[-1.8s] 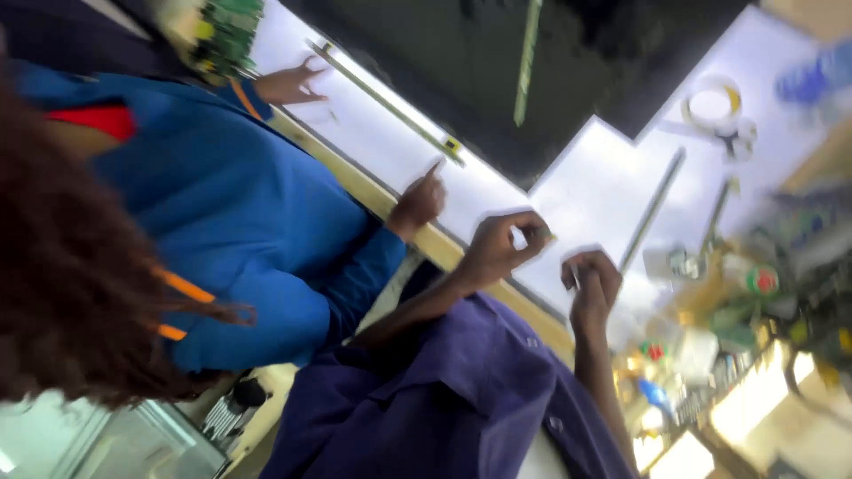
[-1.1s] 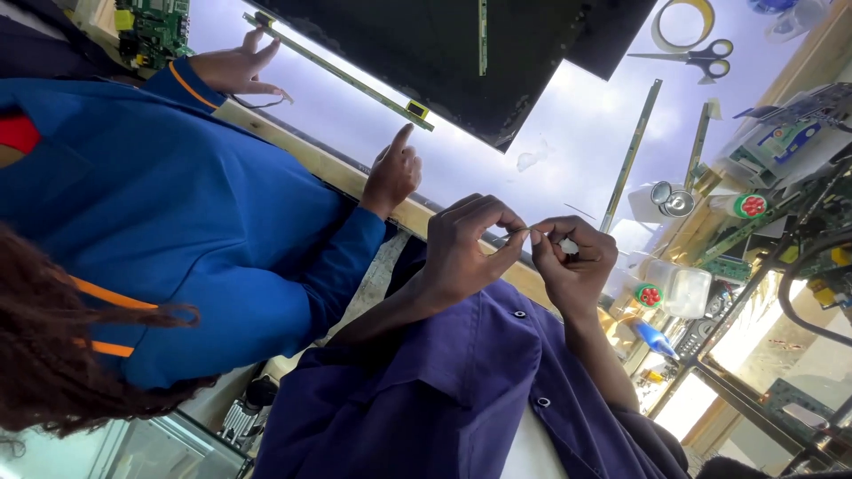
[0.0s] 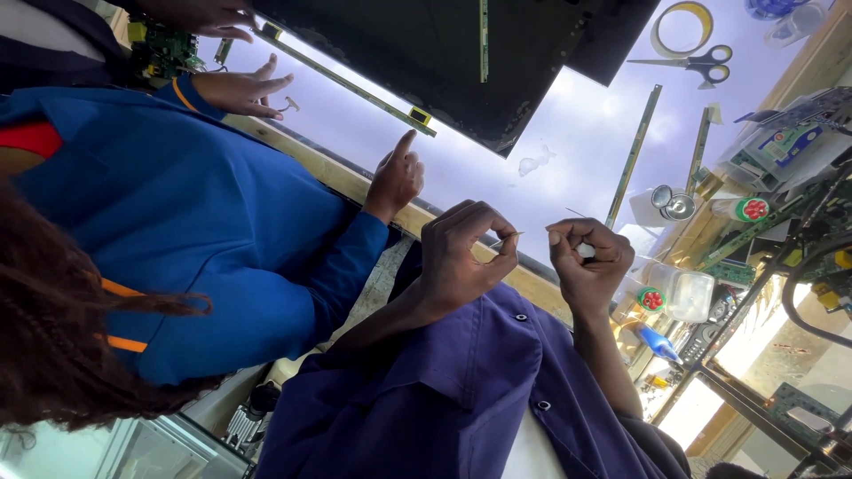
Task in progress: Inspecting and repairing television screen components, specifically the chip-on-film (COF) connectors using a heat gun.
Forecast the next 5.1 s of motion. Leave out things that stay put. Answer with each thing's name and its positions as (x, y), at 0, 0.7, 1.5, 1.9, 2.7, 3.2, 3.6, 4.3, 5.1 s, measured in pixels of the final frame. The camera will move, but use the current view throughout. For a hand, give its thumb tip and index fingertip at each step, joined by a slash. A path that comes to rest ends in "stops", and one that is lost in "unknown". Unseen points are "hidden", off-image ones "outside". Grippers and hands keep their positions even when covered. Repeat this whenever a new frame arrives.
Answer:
small green and yellow chip-on-film connector: (511, 237) (512, 244) (510, 244) (499, 244) (505, 243) (510, 246) (506, 241) (503, 248) (493, 254)
white cotton wad: (586, 250) (562, 252) (559, 250) (565, 247) (558, 252) (555, 252) (557, 254) (554, 257) (572, 248)
left hand: (513, 235)/(510, 243) (513, 240)/(509, 248) (512, 244)/(505, 254) (504, 238)/(499, 247) (507, 244)/(502, 248) (512, 247)/(509, 253) (507, 242)/(502, 247) (506, 247)/(503, 254) (503, 248)/(497, 257)
right hand: (548, 226)/(551, 233) (523, 236)/(530, 243) (525, 230)/(531, 234) (530, 227)/(534, 229) (516, 233)/(522, 237) (521, 231)/(525, 236) (524, 234)/(524, 237) (515, 237)/(522, 244) (538, 228)/(539, 236)

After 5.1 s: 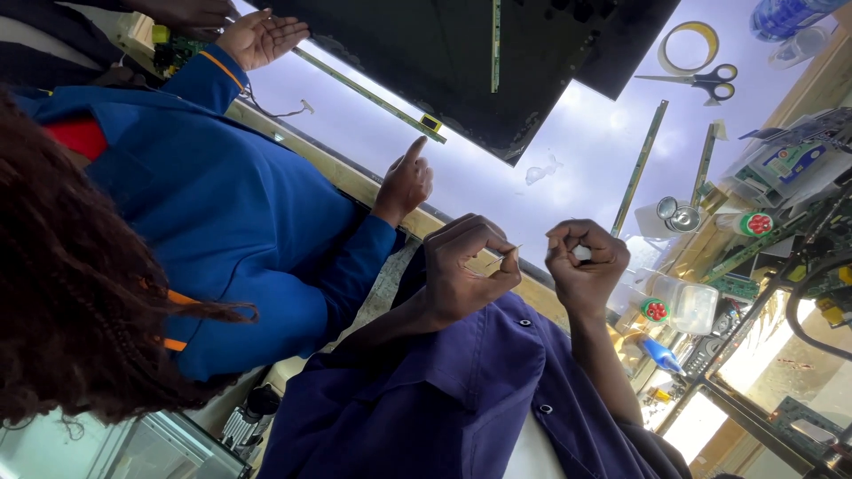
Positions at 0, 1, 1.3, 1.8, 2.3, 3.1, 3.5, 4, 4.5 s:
small green and yellow chip-on-film connector: (506, 254) (530, 260) (551, 293) (574, 317) (583, 323) (591, 313) (594, 312) stops
white cotton wad: (582, 253) (571, 286) (587, 306) (617, 313) (627, 315) (618, 320) (624, 317) stops
left hand: (516, 248)/(511, 256) (544, 267)/(534, 264) (556, 298)/(548, 287) (563, 305)/(553, 302) (571, 306)/(558, 309) (571, 302)/(547, 307) (567, 303)/(564, 303) (567, 299)/(567, 300) (563, 292)/(570, 292)
right hand: (549, 232)/(550, 240) (525, 273)/(538, 284) (548, 302)/(567, 315) (590, 310)/(586, 328) (603, 313)/(596, 329) (585, 316)/(574, 327) (587, 314)/(580, 327) (582, 316)/(584, 323) (575, 309)/(578, 302)

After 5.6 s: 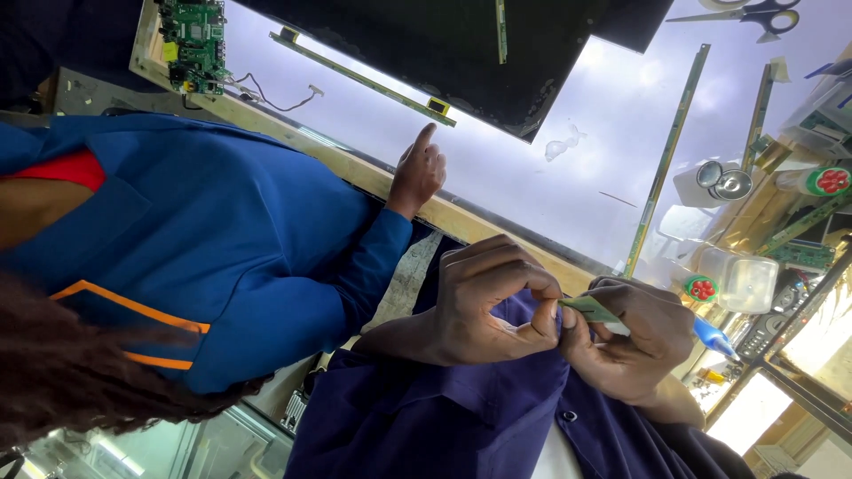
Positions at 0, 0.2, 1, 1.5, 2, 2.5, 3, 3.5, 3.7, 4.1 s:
small green and yellow chip-on-film connector: (588, 309) (586, 307) (605, 304) (590, 299) (578, 278) (533, 281) (508, 293) (489, 302) (488, 301) (527, 297)
white cotton wad: (616, 327) (616, 326) (631, 322) (618, 319) (601, 299) (560, 302) (538, 316) (522, 320) (522, 321) (553, 317)
left hand: (553, 288)/(547, 298) (551, 286)/(545, 298) (562, 293)/(560, 294) (549, 289)/(551, 292) (518, 280)/(530, 298) (498, 287)/(503, 286) (472, 300)/(475, 296) (456, 303)/(458, 303) (457, 301)/(457, 306) (465, 293)/(469, 294)
right hand: (564, 302)/(577, 311) (563, 301)/(581, 315) (576, 304)/(610, 332) (564, 294)/(585, 312) (552, 282)/(572, 302) (516, 276)/(536, 300) (491, 287)/(511, 310) (474, 294)/(489, 310) (472, 295)/(486, 307) (504, 294)/(522, 309)

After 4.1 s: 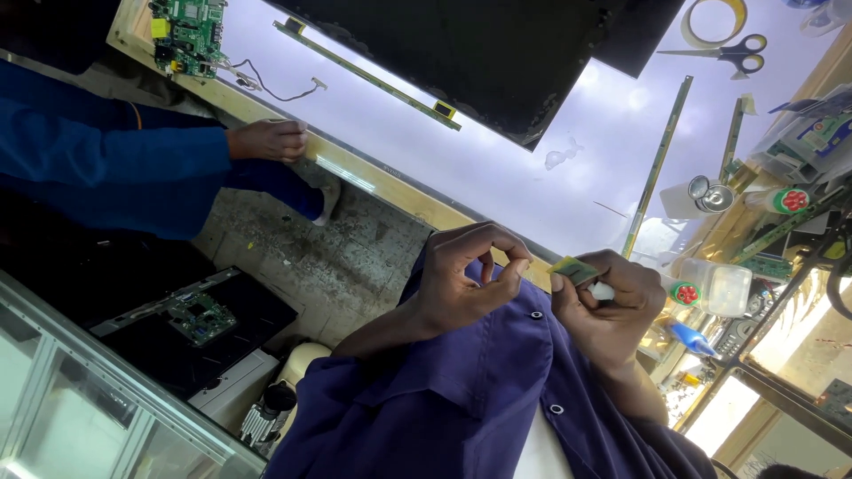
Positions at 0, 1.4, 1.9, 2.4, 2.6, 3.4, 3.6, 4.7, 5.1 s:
small green and yellow chip-on-film connector: (574, 271) (559, 277) (556, 275) (588, 272) (581, 270) (501, 238) (450, 207) (380, 152) (435, 194)
white cotton wad: (602, 290) (593, 299) (588, 297) (614, 289) (607, 287) (522, 257) (469, 223) (400, 173) (443, 218)
left hand: (520, 263)/(526, 263) (538, 278)/(540, 275) (538, 268)/(534, 271) (524, 250)/(525, 253) (523, 260)/(529, 277) (476, 208)/(474, 221) (419, 171)/(415, 173) (372, 129)/(379, 150) (371, 97)/(373, 54)
right hand: (551, 269)/(566, 284) (542, 270)/(564, 288) (538, 268)/(560, 287) (559, 268)/(577, 280) (552, 267)/(572, 282) (492, 249)/(514, 266) (441, 216)/(459, 231) (369, 156)/(386, 174) (424, 195)/(430, 210)

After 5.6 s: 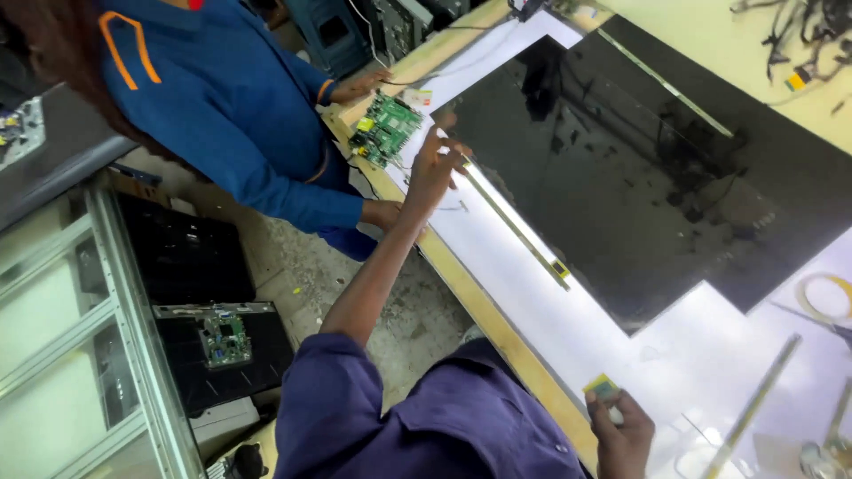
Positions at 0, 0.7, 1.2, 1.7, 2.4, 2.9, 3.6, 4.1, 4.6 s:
small green and yellow chip-on-film connector: (602, 389) (710, 446) (715, 453) (712, 468) outside outside outside outside outside
white cotton wad: (615, 415) (732, 476) outside outside outside outside outside outside outside
left hand: (458, 151)/(445, 120) (693, 443)/(686, 442) (702, 462)/(697, 462) outside/(696, 475) outside outside outside outside outside
right hand: (591, 390)/(599, 410) (681, 433)/(697, 466) (706, 452)/(707, 475) (703, 468)/outside outside outside outside outside outside

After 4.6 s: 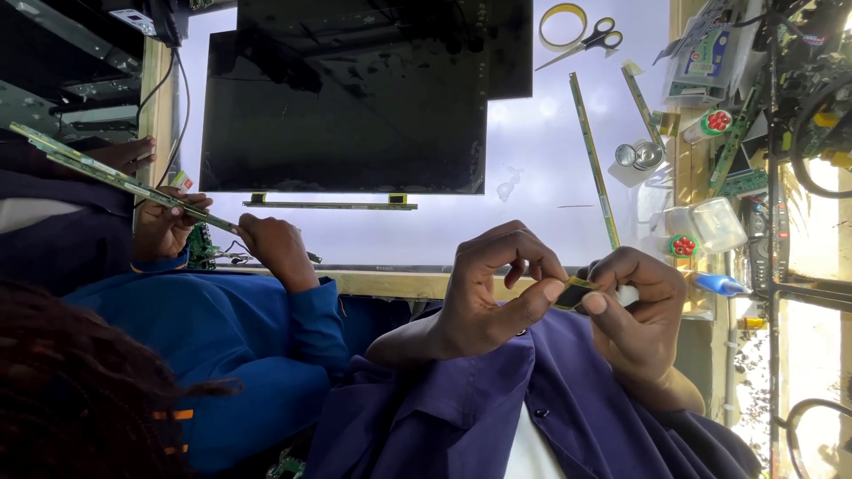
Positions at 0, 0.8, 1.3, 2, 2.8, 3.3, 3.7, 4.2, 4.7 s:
left hand: (561, 287)/(565, 278) (571, 289)/(575, 286) (558, 285)/(561, 285) (570, 285)/(579, 281) (567, 293)/(565, 288) (563, 290)/(562, 285) (562, 295)/(558, 288) (562, 292)/(554, 284) (552, 294)/(544, 280)
right hand: (584, 289)/(593, 292) (566, 299)/(582, 293) (597, 284)/(599, 291) (586, 287)/(590, 292) (571, 287)/(580, 292) stops

